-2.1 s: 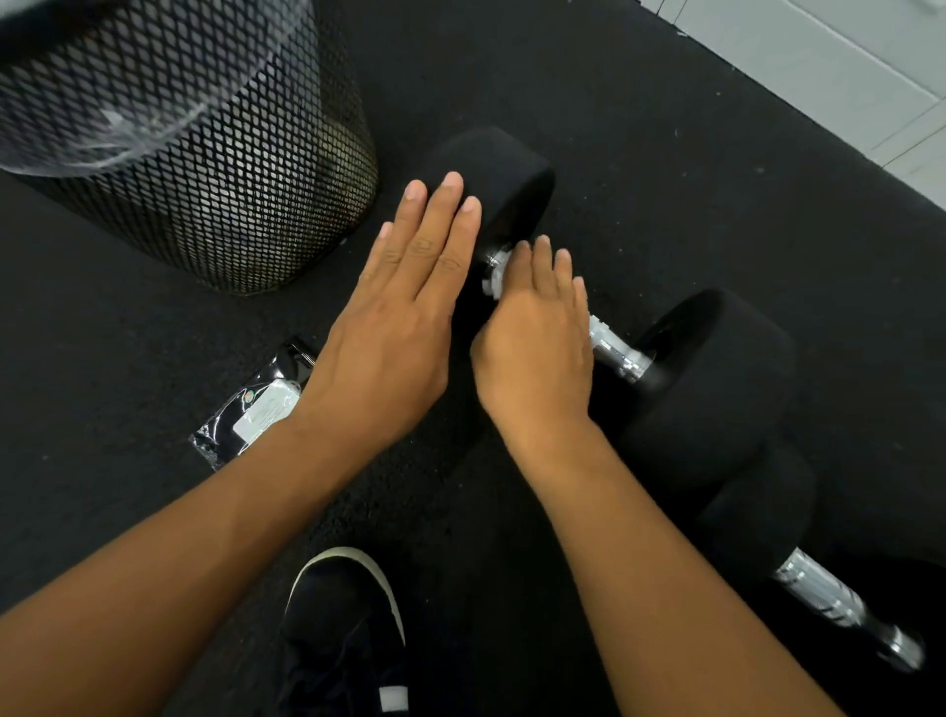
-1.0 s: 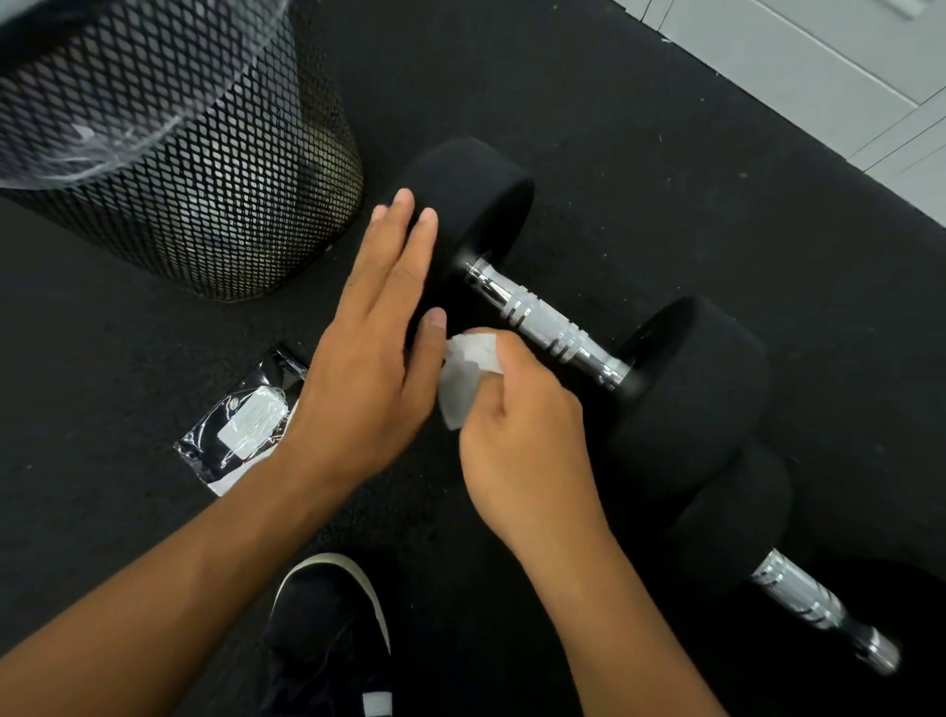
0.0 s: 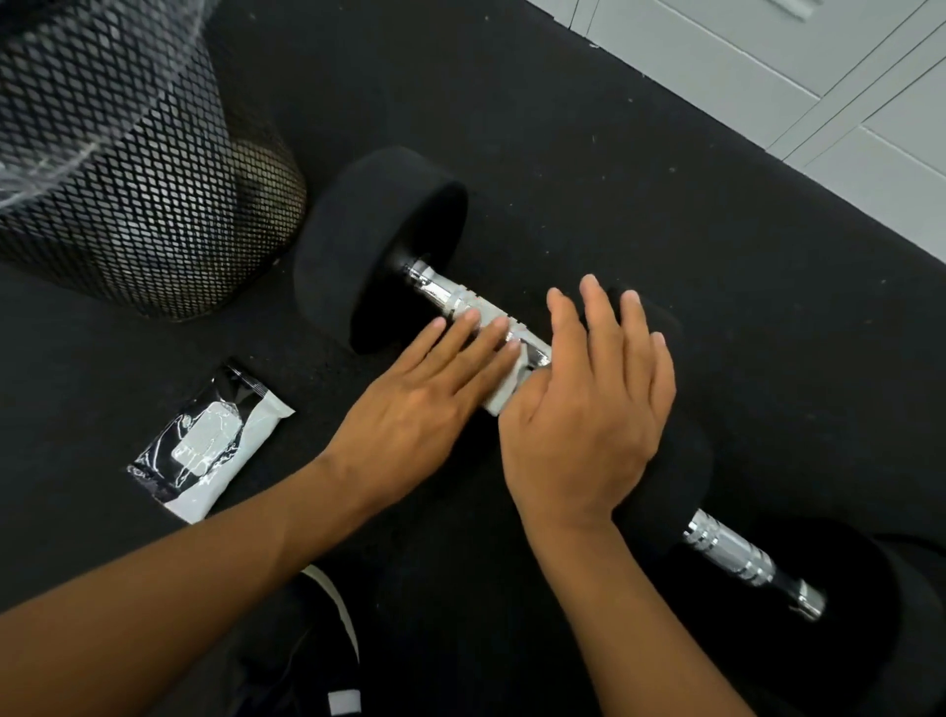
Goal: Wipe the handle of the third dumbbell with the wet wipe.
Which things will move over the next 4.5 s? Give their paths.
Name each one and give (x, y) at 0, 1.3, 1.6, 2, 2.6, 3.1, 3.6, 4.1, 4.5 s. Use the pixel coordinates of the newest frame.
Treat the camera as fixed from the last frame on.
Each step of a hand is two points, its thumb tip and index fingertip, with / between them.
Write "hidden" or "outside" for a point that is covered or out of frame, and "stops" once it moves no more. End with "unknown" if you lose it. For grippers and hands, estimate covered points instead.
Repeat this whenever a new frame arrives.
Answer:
white wet wipe: (497, 355) (523, 354) (555, 357) (551, 365) (555, 358) (531, 342) (540, 349) (523, 330) (506, 326)
left hand: (455, 385)/(505, 334) (487, 407)/(530, 348) (536, 372)/(557, 312) (522, 390)/(547, 327) (532, 377)/(543, 336) (501, 411)/(530, 335) (505, 365)/(526, 315) (503, 348)/(511, 315) (489, 350)/(496, 297)
right hand: (568, 349)/(571, 292) (602, 375)/(646, 325) (605, 372)/(641, 324) (603, 372)/(638, 324) (601, 372)/(634, 322) (599, 372)/(629, 322) (604, 366)/(638, 315) (604, 366)/(638, 317) (598, 373)/(632, 321)

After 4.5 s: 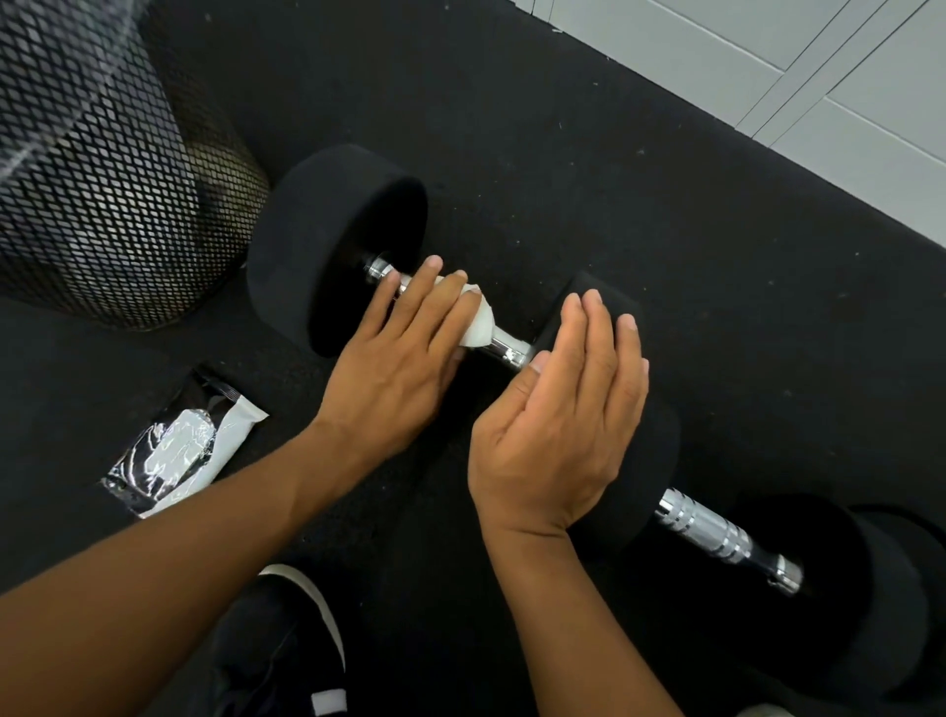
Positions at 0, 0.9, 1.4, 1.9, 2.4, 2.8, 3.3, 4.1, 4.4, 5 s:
white wet wipe: (473, 318) (401, 365) (419, 282) (425, 289) (489, 337) (438, 299) (473, 359) (422, 299) (460, 204) (382, 284)
left hand: (457, 343)/(462, 289) (380, 371)/(394, 358) (415, 291)/(436, 268) (420, 272)/(441, 268) (487, 316)/(520, 329) (442, 292)/(456, 282) (490, 385)/(495, 374) (415, 303)/(437, 282) (330, 238)/(333, 204) (315, 282)/(322, 204)
right hand: (558, 359)/(591, 304) (566, 352)/(595, 300) (565, 353)/(594, 301) (564, 355)/(594, 302) (561, 359)/(591, 304) (562, 353)/(593, 299) (559, 357)/(588, 300) (401, 323)/(420, 264) (492, 228)/(480, 196) (379, 302)/(397, 238)

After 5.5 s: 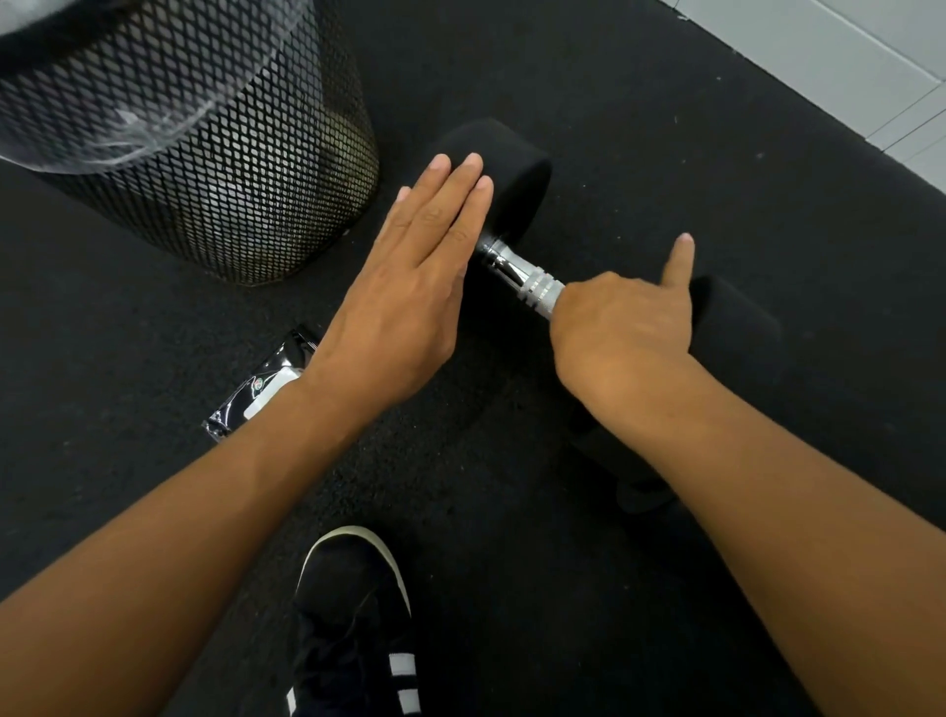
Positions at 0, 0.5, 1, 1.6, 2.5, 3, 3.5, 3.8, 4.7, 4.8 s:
white wet wipe: (525, 291) (554, 319) (578, 384) (715, 487) (923, 707) outside outside (821, 525) (803, 643) (836, 676)
left hand: (446, 257)/(471, 177) (458, 277)/(471, 200) (534, 368)/(564, 337) (695, 492)/(699, 408) (897, 687)/(913, 637) outside/(926, 701) (883, 704)/(844, 645) (746, 581)/(807, 518) (766, 627)/(812, 534) (859, 703)/(871, 586)
right hand: (588, 318)/(587, 330) (562, 313)/(569, 311) (572, 380)/(579, 323) (735, 499)/(688, 495) outside/(918, 647) outside outside/(910, 686) (837, 564)/(830, 498) (846, 669)/(820, 635) (865, 688)/(830, 681)

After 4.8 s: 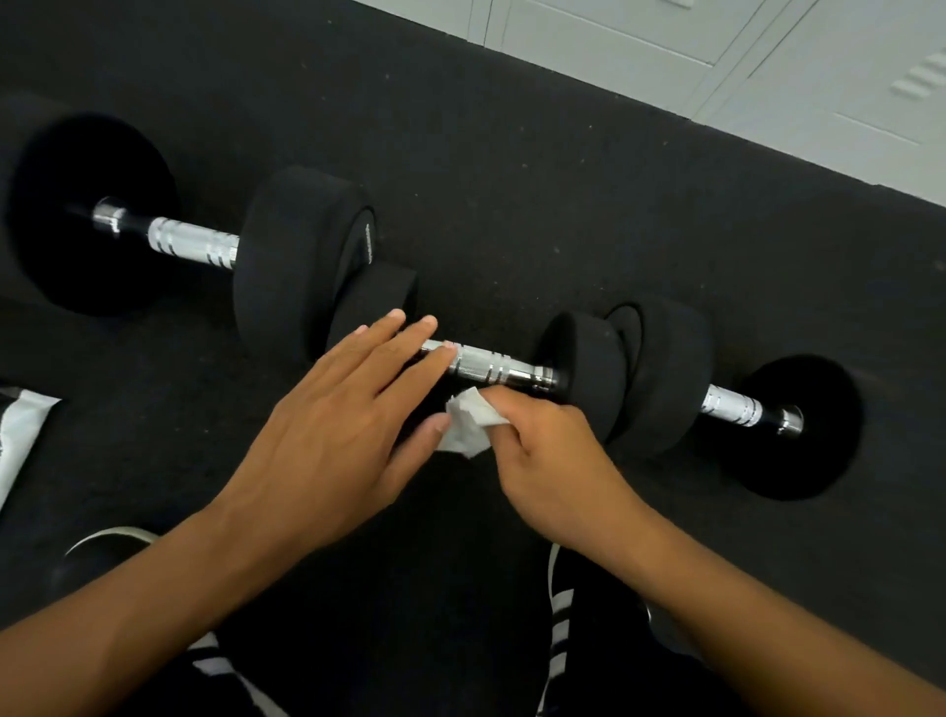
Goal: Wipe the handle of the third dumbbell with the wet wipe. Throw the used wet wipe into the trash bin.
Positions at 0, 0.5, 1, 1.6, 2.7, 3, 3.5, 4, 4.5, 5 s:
white wet wipe: (469, 421) (650, 479) (790, 448) (730, 411) (778, 394) (715, 315) (491, 216) (179, 144) outside outside
left hand: (443, 421)/(445, 342) (655, 501)/(670, 463) (673, 451)/(714, 389) (613, 440)/(665, 379) (689, 435)/(724, 365) (711, 318)/(678, 304) (471, 218)/(491, 220) (183, 181)/(197, 141) outside outside
right hand: (490, 419)/(465, 426) (645, 484)/(611, 460) (796, 449)/(789, 417) (744, 449)/(761, 394) (811, 402)/(783, 364) (712, 336)/(710, 287) (506, 245)/(489, 207) (232, 192)/(165, 126) outside outside

